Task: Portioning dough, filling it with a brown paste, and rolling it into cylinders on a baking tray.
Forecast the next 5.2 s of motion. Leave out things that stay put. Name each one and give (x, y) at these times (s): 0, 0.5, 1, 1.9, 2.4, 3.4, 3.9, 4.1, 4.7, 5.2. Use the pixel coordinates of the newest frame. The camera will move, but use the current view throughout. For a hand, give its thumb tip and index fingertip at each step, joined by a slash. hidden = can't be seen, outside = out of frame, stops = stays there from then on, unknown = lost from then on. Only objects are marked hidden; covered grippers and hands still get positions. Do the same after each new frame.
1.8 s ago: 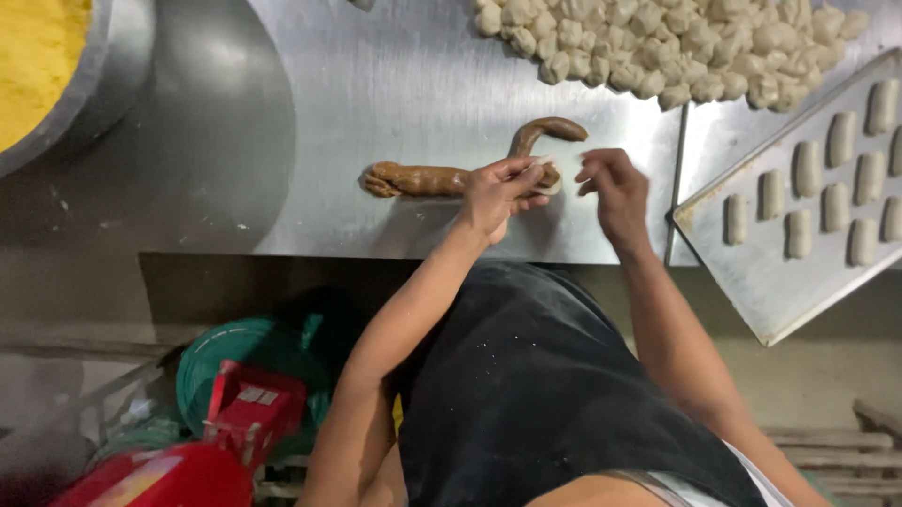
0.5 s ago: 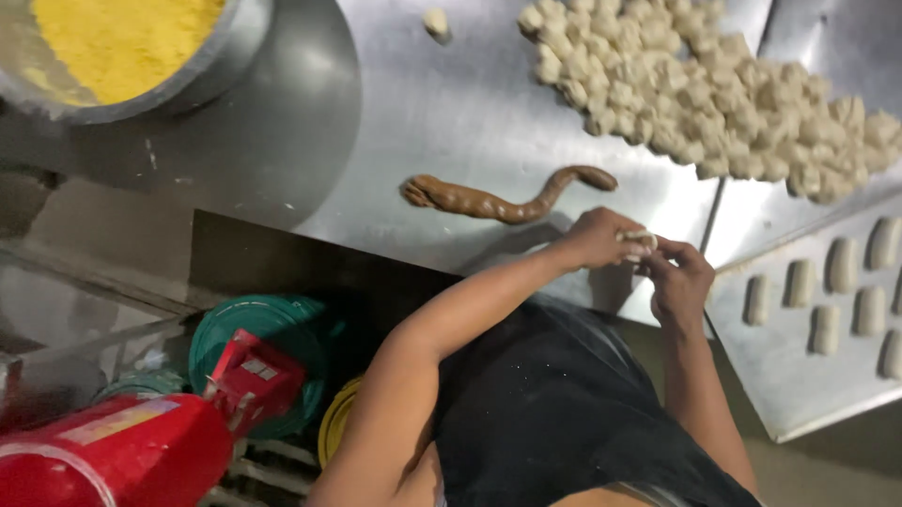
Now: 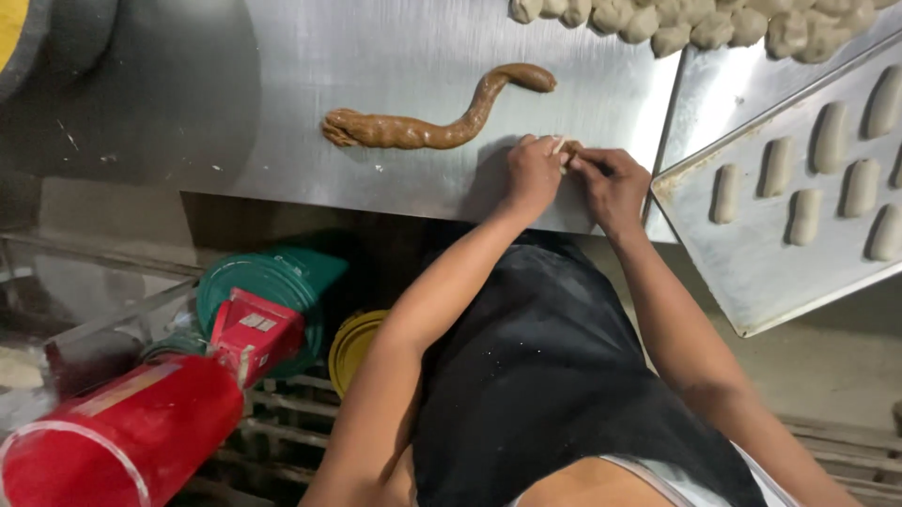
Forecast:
brown paste rope: (440, 137) (440, 137) (440, 137) (440, 137) (440, 137) (440, 137) (440, 137) (440, 137) (440, 137) (512, 159)
white dough piece: (567, 151) (572, 144) (587, 137) (585, 159) (590, 157) (635, 129) (651, 160) (758, 222) (901, 259) (848, 260)
left hand: (566, 156)/(559, 143) (570, 153)/(582, 142) (518, 164)/(520, 151) (586, 155)/(585, 141) (582, 161)/(592, 148) (452, 179)/(440, 177) (493, 191)/(490, 190) (511, 193)/(506, 190) (562, 220)/(556, 213) (561, 231)/(553, 220)
right hand: (579, 160)/(582, 153) (586, 151)/(594, 150) (582, 88)/(639, 34) (614, 157)/(607, 140) (610, 161)/(603, 139) (621, 124)/(687, 80) (654, 165)/(670, 145) (753, 230)/(739, 200) (871, 252)/(900, 248) (551, 136)/(545, 97)

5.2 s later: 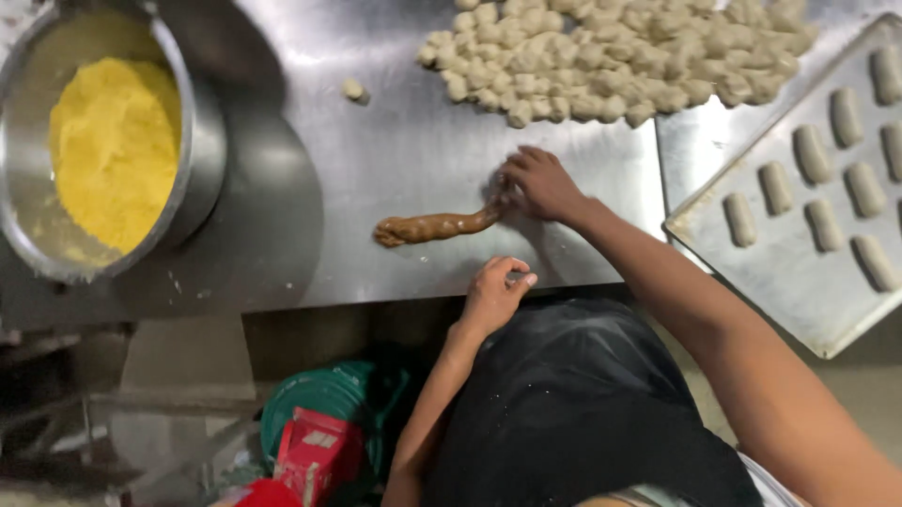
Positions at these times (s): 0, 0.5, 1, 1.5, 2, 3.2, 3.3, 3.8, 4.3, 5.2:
brown paste rope: (468, 223) (435, 212) (409, 241) (428, 212) (446, 205) (426, 206) (427, 210) (449, 215) stops
white dough piece: hidden hidden hidden hidden hidden (367, 270) (390, 281) (430, 208) (540, 191) (573, 201)
left hand: (532, 278)/(524, 270) (417, 281)/(416, 279) (435, 177)/(445, 191) (482, 225)/(459, 187) (473, 203)/(467, 190) (378, 273)/(361, 265) (392, 278)/(383, 270) (431, 212)/(426, 196) (540, 206)/(545, 182) (568, 210)/(571, 204)
right hand: (509, 201)/(496, 171) (484, 236)/(484, 187) (425, 226)/(414, 189) (483, 194)/(474, 149) (526, 190)/(512, 166) (514, 168)/(510, 153) (516, 167)/(510, 155) (572, 161)/(574, 148) (551, 197)/(559, 181) (580, 209)/(584, 204)

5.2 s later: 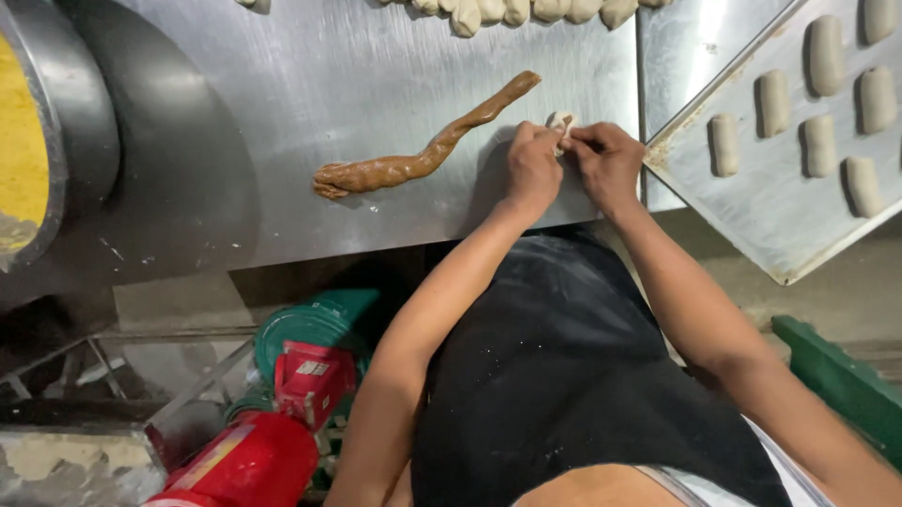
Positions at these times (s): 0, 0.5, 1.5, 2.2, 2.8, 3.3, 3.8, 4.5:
white dough piece: (561, 131) (499, 145) (516, 157) (526, 144) (491, 220) (523, 169) (680, 175) (766, 110)
left hand: (556, 142)/(559, 135) (487, 163)/(486, 147) (541, 141)/(534, 128) (556, 151)/(553, 133) (497, 180)/(484, 160) (379, 202)/(377, 199) (474, 193)/(475, 189) (474, 203)/(474, 199)
right hand: (570, 139)/(574, 133) (514, 98)/(548, 38) (551, 139)/(560, 120) (582, 150)/(566, 137) (532, 197)/(552, 147) (549, 156)/(606, 105) (661, 178)/(661, 161) (710, 117)/(733, 99)

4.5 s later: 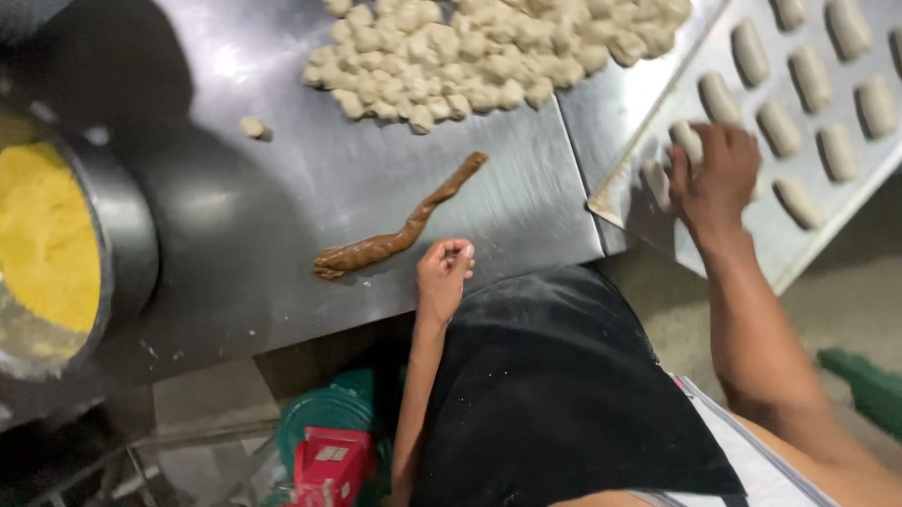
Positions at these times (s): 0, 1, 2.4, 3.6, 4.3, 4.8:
white dough piece: (693, 148) (635, 249) stops
white dough piece: hidden (369, 262) (423, 225) (496, 223) (495, 209) (488, 211)
left hand: (469, 249)/(469, 246) (362, 266)/(360, 246) (410, 230)/(423, 212) (483, 225)/(488, 215) (493, 217)/(494, 214) (436, 241)/(435, 234)
right hand: (677, 158)/(694, 141) (464, 186)/(460, 175) (503, 181)/(502, 164) (507, 226)/(507, 214) (497, 215)/(500, 207) (453, 177)/(473, 126)

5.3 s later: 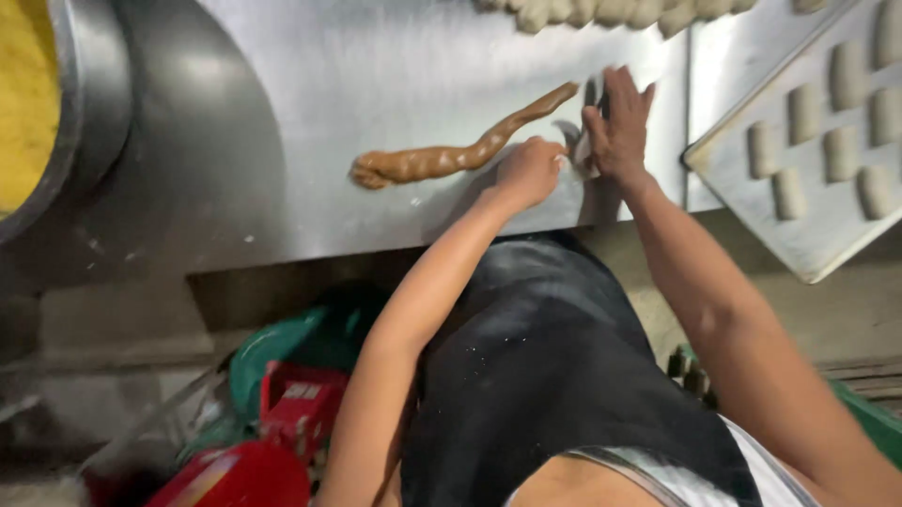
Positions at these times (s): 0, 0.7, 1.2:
white dough piece: (585, 152) (589, 152) (615, 149)
left hand: (562, 158)/(565, 156) (588, 160)/(583, 147) (601, 149)/(609, 124)
right hand: (584, 109)/(607, 70) (606, 157)/(600, 145) (633, 154)/(618, 132)

